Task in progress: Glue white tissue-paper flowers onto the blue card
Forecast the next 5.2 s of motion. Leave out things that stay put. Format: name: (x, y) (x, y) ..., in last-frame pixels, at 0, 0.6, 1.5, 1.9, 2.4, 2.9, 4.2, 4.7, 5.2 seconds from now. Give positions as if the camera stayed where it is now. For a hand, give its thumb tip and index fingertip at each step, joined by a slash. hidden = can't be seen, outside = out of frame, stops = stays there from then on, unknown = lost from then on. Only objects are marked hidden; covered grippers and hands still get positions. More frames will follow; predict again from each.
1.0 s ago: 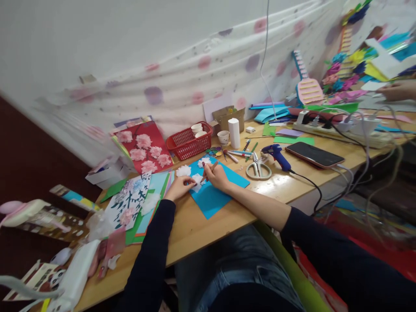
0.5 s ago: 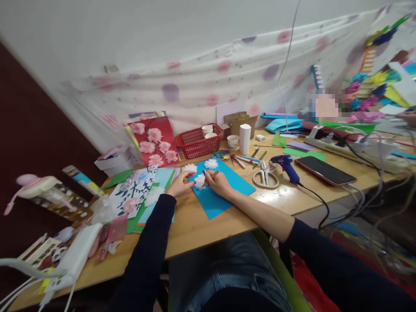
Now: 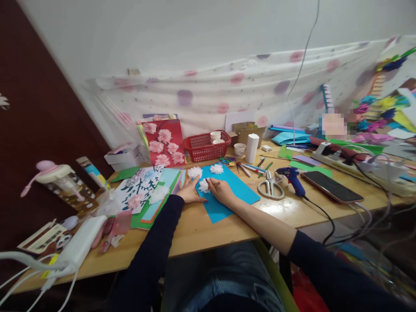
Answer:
thin red pencil: (209, 183) (215, 179) (218, 181) (221, 178) (220, 180) (225, 179) (211, 182) (221, 179) (220, 179)
left hand: (207, 203)/(200, 176) (207, 203)/(200, 176) (160, 183)/(159, 186) (165, 188)/(161, 190) (172, 182)/(166, 181) (207, 190)/(208, 189) (209, 203)/(203, 179) (210, 203)/(202, 179) (209, 203)/(208, 188)
right hand: (206, 181)/(209, 190) (213, 175)/(212, 187) (222, 168)/(218, 182) (227, 165)/(222, 178) (224, 166)/(220, 179) (228, 166)/(223, 181) (207, 178)/(211, 188) (218, 171)/(215, 184) (213, 172)/(212, 185)

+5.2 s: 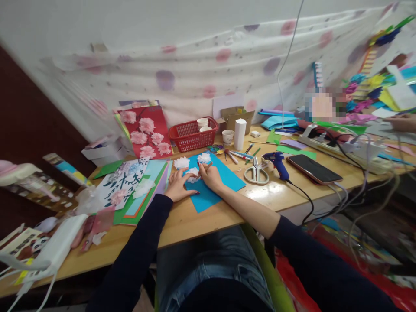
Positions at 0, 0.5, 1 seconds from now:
left hand: (196, 192)/(195, 177) (196, 192)/(193, 176) (197, 192)/(189, 171)
right hand: (198, 162)/(199, 175) (205, 157)/(201, 172) (194, 165)/(196, 176)

